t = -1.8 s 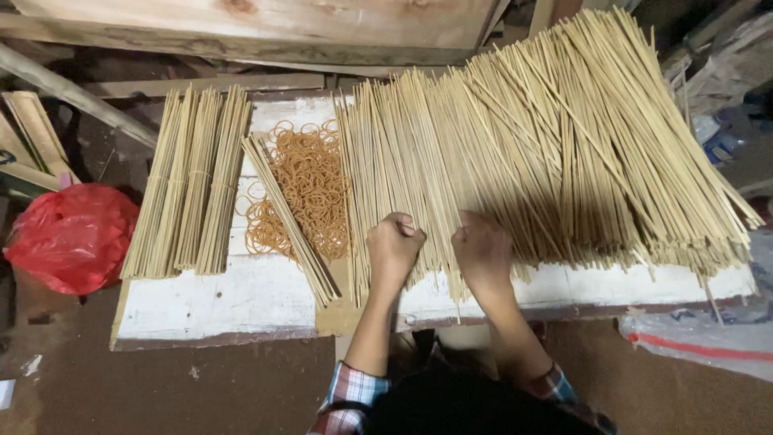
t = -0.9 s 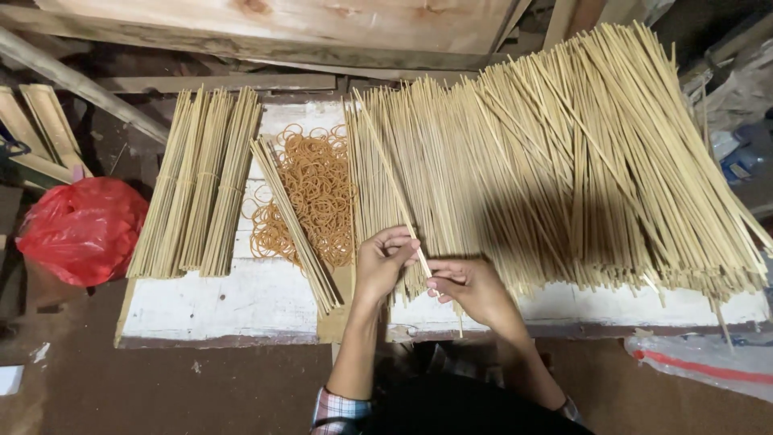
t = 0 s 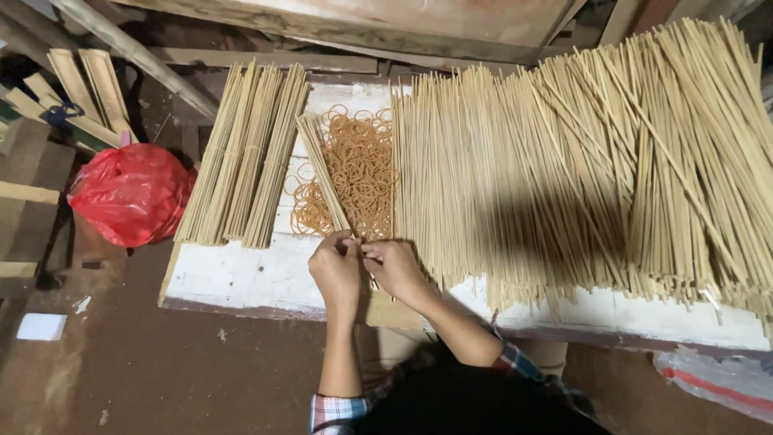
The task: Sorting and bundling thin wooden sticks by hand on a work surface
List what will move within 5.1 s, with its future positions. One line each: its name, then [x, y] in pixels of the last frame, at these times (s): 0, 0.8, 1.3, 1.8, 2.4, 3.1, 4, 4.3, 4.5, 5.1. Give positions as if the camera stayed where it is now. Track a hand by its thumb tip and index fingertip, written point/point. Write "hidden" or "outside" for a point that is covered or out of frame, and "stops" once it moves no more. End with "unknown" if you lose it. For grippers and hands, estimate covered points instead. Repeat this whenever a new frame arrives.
few thin wooden sticks: hidden hidden [518, 179] [478, 181] [432, 178] [342, 196] hidden hidden hidden hidden
few thin wooden sticks: hidden hidden hidden hidden hidden hidden hidden [492, 178] [488, 177] [345, 192]
left hand: [353, 242]/[349, 237] [486, 245]/[478, 234] [490, 253]/[480, 234] [477, 251]/[475, 233] [455, 268]/[437, 223] [372, 256]/[357, 228] [508, 246]/[498, 239] [496, 248]/[492, 229] [494, 243]/[493, 223] [358, 244]/[358, 237]
right hand: [361, 263]/[355, 250] [524, 244]/[520, 244] [508, 248]/[503, 236] [481, 247]/[489, 227] [454, 249]/[449, 229] [371, 246]/[367, 236] [519, 248]/[518, 246] [506, 243]/[505, 231] [501, 249]/[496, 231] [368, 261]/[360, 238]

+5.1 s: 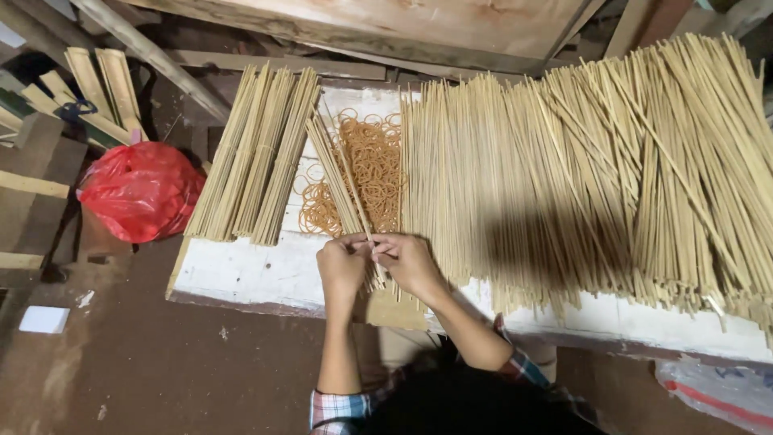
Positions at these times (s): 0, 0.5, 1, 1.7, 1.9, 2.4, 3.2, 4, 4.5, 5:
few thin wooden sticks: hidden hidden hidden hidden hidden hidden [507, 179] [403, 185] [349, 206] hidden
left hand: [366, 245]/[366, 238] [433, 244]/[430, 237] [508, 243]/[501, 234] [510, 247]/[505, 232] [514, 248]/[505, 232] [489, 237]/[490, 238] [495, 239]/[488, 228] [410, 234]/[407, 222] [375, 233]/[372, 223] [485, 240]/[477, 234]
right hand: [376, 262]/[369, 238] [438, 253]/[436, 243] [511, 253]/[513, 241] [516, 258]/[514, 242] [517, 258]/[512, 241] [516, 254]/[510, 242] [513, 251]/[516, 235] [416, 261]/[413, 235] [384, 256]/[379, 241] [490, 251]/[498, 241]

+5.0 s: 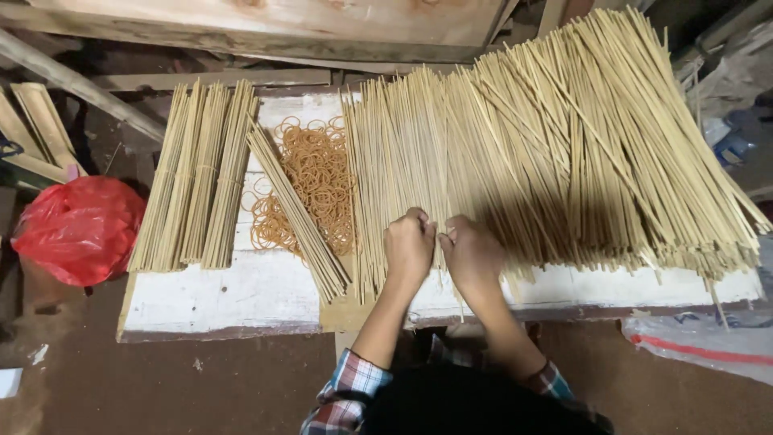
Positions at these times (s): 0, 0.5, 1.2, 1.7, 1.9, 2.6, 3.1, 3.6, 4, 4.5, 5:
few thin wooden sticks: hidden [430, 177] [313, 195] [288, 190] hidden hidden hidden hidden hidden hidden hidden
few thin wooden sticks: hidden hidden hidden hidden hidden hidden hidden [413, 180] [408, 175] [401, 184] [304, 197]
left hand: [435, 229]/[427, 224] [429, 234]/[427, 221] [331, 247]/[327, 234] [357, 234]/[354, 228] [413, 229]/[411, 223] [417, 224]/[423, 221] [413, 218]/[419, 216] [421, 222]/[425, 217] [422, 221]/[413, 209] [414, 223]/[409, 209] [323, 243]/[316, 236]
right hand: [440, 239]/[448, 228] [448, 235]/[447, 228] [345, 266]/[334, 242] [369, 251]/[361, 243] [420, 233]/[428, 234] [426, 235]/[429, 222] [424, 231]/[429, 216] [416, 236]/[423, 227] [425, 244]/[427, 227] [423, 255]/[422, 233] [332, 265]/[327, 249]

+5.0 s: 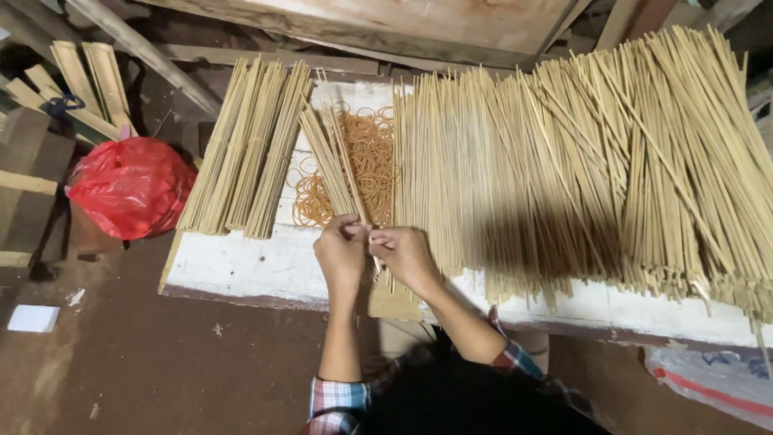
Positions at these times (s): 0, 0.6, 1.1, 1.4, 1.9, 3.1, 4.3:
left hand: [364, 227]/[357, 219] [417, 215]/[413, 208] [482, 208]/[477, 210] [484, 211]/[482, 208] [492, 211]/[489, 200] [351, 223]/[345, 215] [496, 187]/[491, 181]
right hand: [370, 249]/[367, 234] [432, 235]/[430, 230] [495, 233]/[499, 223] [501, 224]/[504, 220] [533, 207]/[529, 207] [356, 254]/[352, 232] [502, 198]/[503, 190]

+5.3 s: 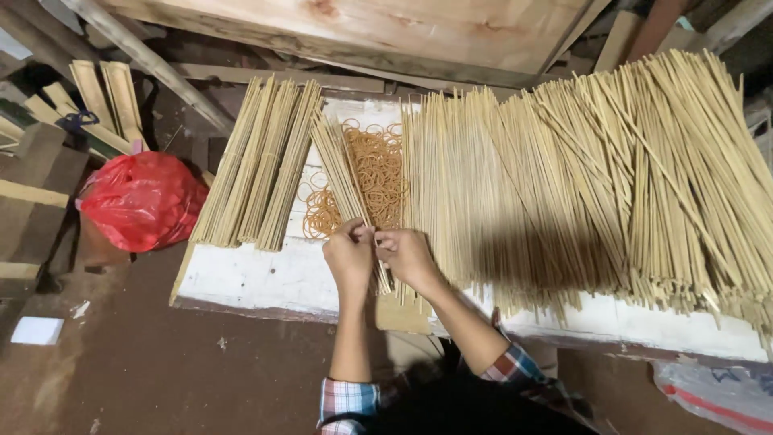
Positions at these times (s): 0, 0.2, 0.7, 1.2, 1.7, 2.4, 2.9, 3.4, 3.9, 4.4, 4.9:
few thin wooden sticks: hidden hidden hidden hidden [497, 191] [469, 203] [354, 203] hidden hidden hidden hidden
few thin wooden sticks: hidden hidden hidden hidden hidden hidden hidden hidden hidden [515, 199] [456, 209]
left hand: [368, 228]/[362, 220] [364, 233]/[357, 223] [489, 231]/[486, 226] [477, 217]/[475, 218] [496, 223]/[495, 216] [463, 236]/[461, 223] [354, 220]/[352, 212] [439, 217]/[437, 213] [522, 213]/[517, 215] [511, 218]/[508, 210] [453, 226]/[453, 217]
right hand: [372, 257]/[372, 237] [368, 256]/[368, 241] [515, 231]/[518, 235] [524, 234]/[524, 228] [498, 233]/[495, 221] [468, 254]/[472, 236] [368, 243]/[359, 223] [459, 234]/[459, 230] [532, 227]/[531, 226] [513, 227]/[517, 212] [467, 236]/[463, 221]

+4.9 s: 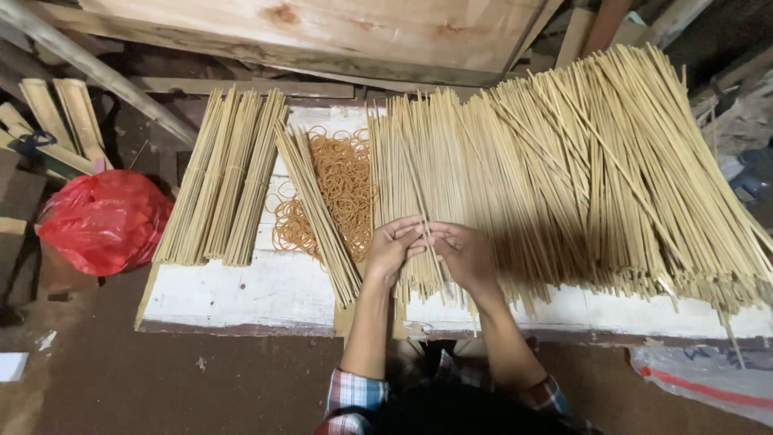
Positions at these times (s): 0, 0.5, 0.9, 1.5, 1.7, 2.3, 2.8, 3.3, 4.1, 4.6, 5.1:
few thin wooden sticks: [423, 211] [322, 214] hidden hidden hidden hidden hidden hidden hidden hidden hidden
few thin wooden sticks: hidden hidden hidden hidden hidden [477, 178] [384, 212] [324, 215] hidden hidden hidden
few thin wooden sticks: hidden hidden hidden hidden hidden hidden hidden hidden hidden [489, 198] [381, 218]
left hand: [422, 229]/[421, 219] [325, 231]/[320, 224] [335, 225]/[327, 217] [510, 216]/[509, 215] [503, 220]/[502, 210] [483, 214]/[477, 205] [392, 235]/[384, 223] [332, 239]/[328, 236] [486, 215]/[488, 215] [490, 211]/[494, 209] [392, 236]/[383, 229]
right hand: [434, 237]/[430, 223] [329, 254]/[324, 229] [355, 246]/[350, 229] [523, 216]/[531, 216] [527, 218]/[522, 215] [490, 224]/[488, 219] [405, 250]/[398, 234] [340, 259]/[337, 246] [495, 228]/[503, 226] [484, 223]/[490, 217] [400, 258]/[394, 242]

